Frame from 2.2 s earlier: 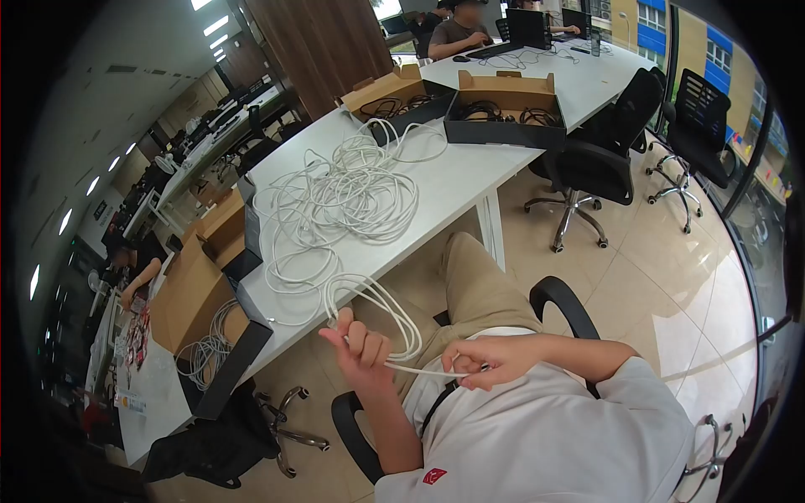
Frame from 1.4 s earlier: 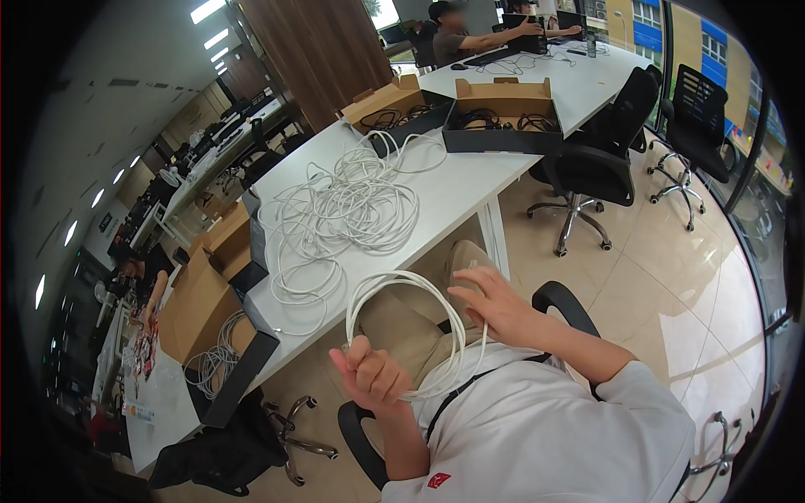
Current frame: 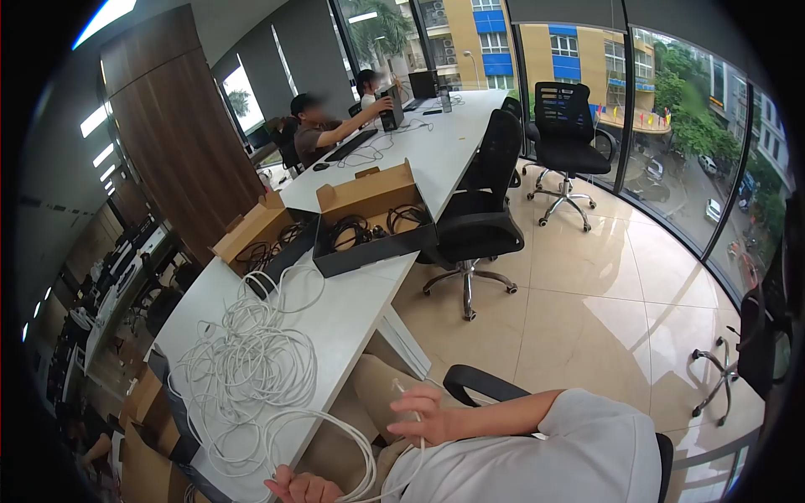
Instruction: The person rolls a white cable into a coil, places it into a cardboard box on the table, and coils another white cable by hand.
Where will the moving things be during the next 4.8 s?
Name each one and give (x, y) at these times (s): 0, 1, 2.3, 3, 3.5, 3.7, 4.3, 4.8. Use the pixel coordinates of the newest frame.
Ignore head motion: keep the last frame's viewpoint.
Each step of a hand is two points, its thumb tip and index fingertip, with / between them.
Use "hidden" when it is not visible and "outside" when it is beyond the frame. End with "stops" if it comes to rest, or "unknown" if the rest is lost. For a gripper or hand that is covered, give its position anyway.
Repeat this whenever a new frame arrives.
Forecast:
white cable coil: (322, 458) (272, 469) (233, 414) (151, 478) outside outside (132, 420) (153, 419)
left hand: (264, 484)/(284, 492) (241, 501)/outside (207, 434)/(214, 425) outside outside outside (135, 443)/(120, 436) (151, 435)/(133, 426)
right hand: (399, 424)/(388, 419) (285, 432)/(280, 408) (245, 386)/(239, 382) (144, 443)/(141, 445) (186, 490)/(186, 483) (190, 489)/(189, 484) (133, 396)/(134, 396) (158, 402)/(156, 401)

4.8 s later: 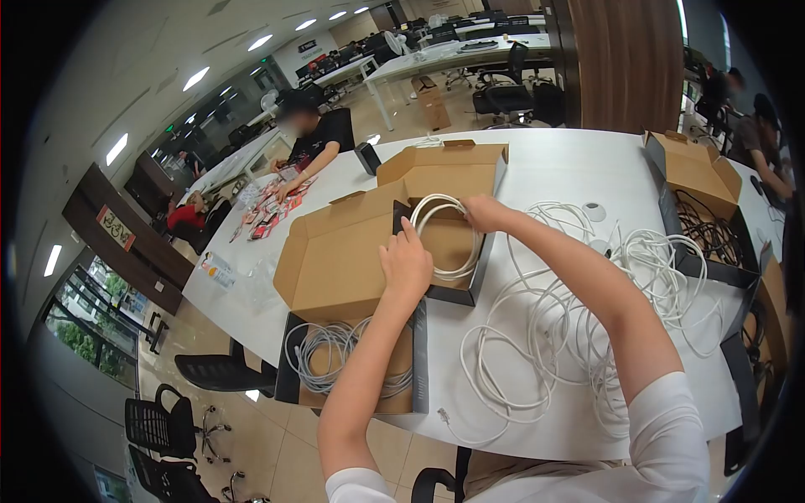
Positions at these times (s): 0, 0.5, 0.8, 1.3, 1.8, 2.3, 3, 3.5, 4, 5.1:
white cable coil: (444, 236) (480, 245) stops
long white cable: (507, 367) (507, 367) (507, 367) (507, 367) (507, 367) (507, 367) (605, 262) (615, 280) (625, 310) (642, 271)
open cardboard box: (445, 224) (457, 222) (458, 222) (464, 217) stops
left hand: (420, 249)/(406, 219) (431, 264)/(415, 244) (427, 266)/(419, 250) (452, 253)/(442, 232) (465, 270)/(453, 258) (503, 248)/(494, 231) (625, 201)/(622, 218) (645, 187)/(645, 200) (686, 467)/(698, 443) (575, 331)/(576, 321)
right hand: (467, 216)/(464, 211) (498, 222)/(496, 220) (488, 217)/(492, 213) (491, 192)/(495, 192) (594, 240)/(595, 237) (692, 288)/(691, 278) (624, 376)/(625, 342) (646, 359)/(644, 293) (587, 317)/(586, 322) unknown

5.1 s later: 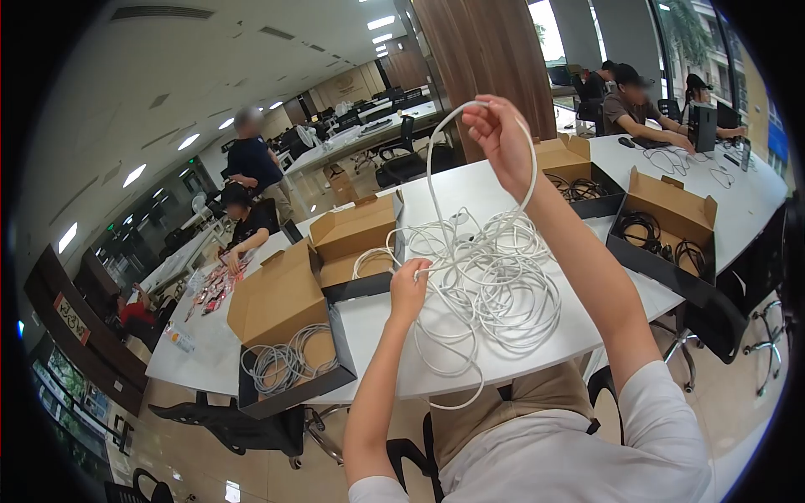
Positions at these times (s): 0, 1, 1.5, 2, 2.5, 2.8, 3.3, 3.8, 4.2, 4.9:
long white cable: (443, 207) (612, 254) (524, 303) (568, 305) (559, 279) (655, 306) (738, 387) (739, 440) hidden (734, 418)
left hand: (425, 266)/(427, 262) (430, 226)/(447, 241) (440, 178)/(469, 194) (629, 300)/(592, 231) (610, 354)/(616, 350) (608, 378)/(606, 375) (607, 415)/(605, 407) (572, 399)/(556, 400) (553, 400)/(545, 399) (541, 400)/(546, 388)
right hand: (496, 100)/(482, 97) (719, 151)/(729, 130) (570, 291)/(581, 258) (628, 262)/(619, 270) (664, 254)/(650, 264) (724, 268)/(710, 270) unknown

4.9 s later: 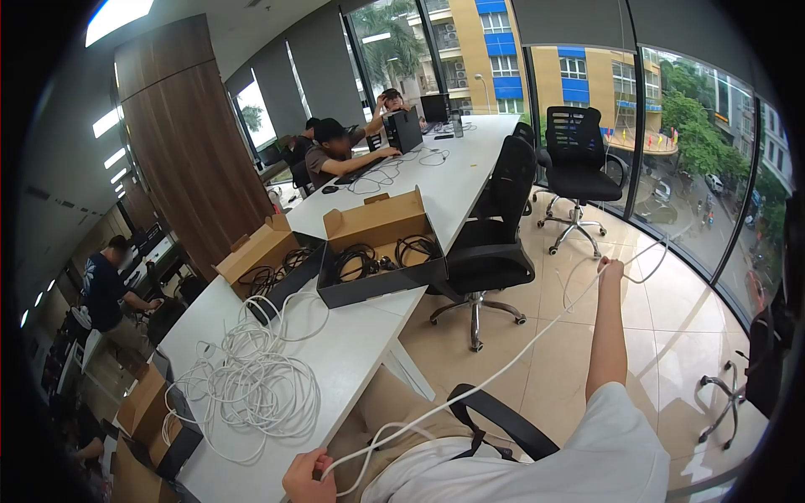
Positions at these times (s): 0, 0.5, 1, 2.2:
long white cable: (566, 311) (568, 333) (571, 336) (541, 326)
left hand: (326, 463)/(321, 452) (268, 484)/(253, 470) outside (199, 476)/(197, 476)
right hand: (614, 258)/(615, 261) (617, 280)/(618, 281) (614, 273)/(616, 272) (615, 236)/(611, 236)

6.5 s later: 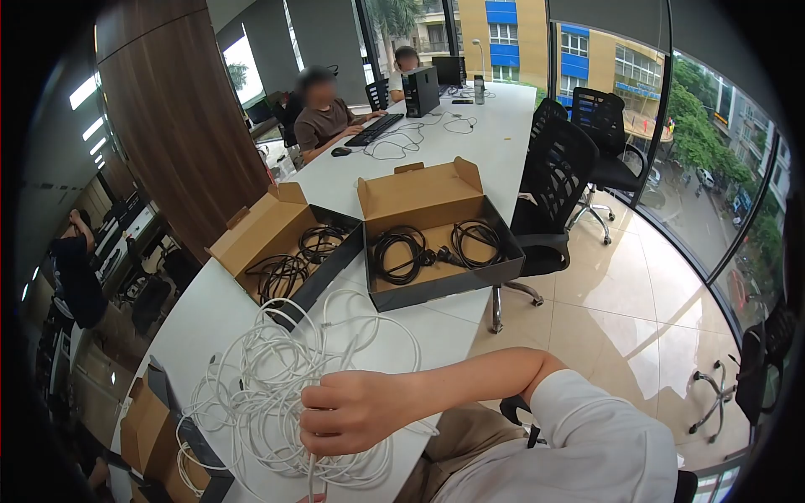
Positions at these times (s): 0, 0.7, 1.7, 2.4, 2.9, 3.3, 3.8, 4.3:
long white cable: hidden (325, 461) (367, 495) (358, 480) (346, 502) outside outside outside

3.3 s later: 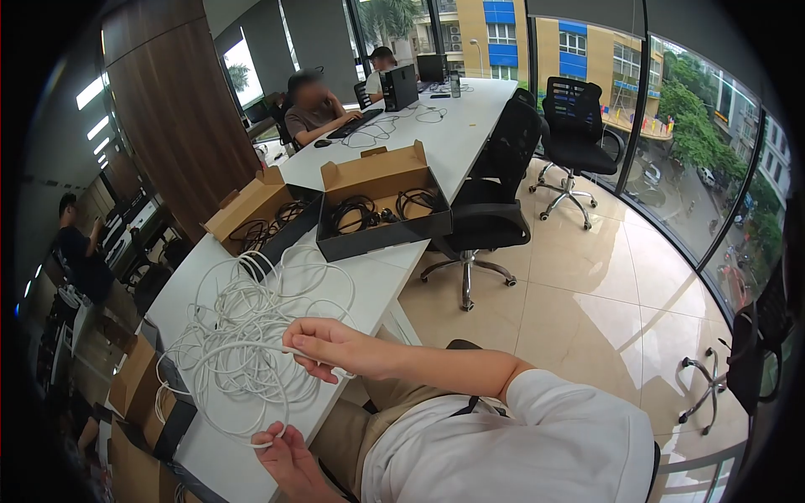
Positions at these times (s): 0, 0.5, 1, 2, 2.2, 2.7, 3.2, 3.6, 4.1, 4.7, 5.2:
long white cable: (245, 384) (261, 384) (260, 401) (246, 458) (249, 460) (242, 453) (304, 405) (317, 416) (330, 420) (329, 423) (320, 430)
left hand: (271, 441)/(265, 435) (308, 418)/(303, 417) (313, 425)/(308, 428) (272, 487)/(259, 467) (268, 490)/(261, 472) (236, 499)/(242, 487) (249, 428)/(256, 432) (268, 423)/(275, 401) (316, 446)/(302, 405) (303, 442)/(312, 435) (242, 476)/(256, 457)
right hand: (293, 342)/(287, 353) (288, 371)/(283, 354) (285, 365)/(275, 346) (291, 489)/(240, 479) (298, 496)/(244, 479) (312, 445)/(277, 446) (332, 404)/(329, 392) (310, 405)/(313, 401) (311, 404)/(320, 400) (329, 418)/(325, 409) (355, 416)/(352, 408)

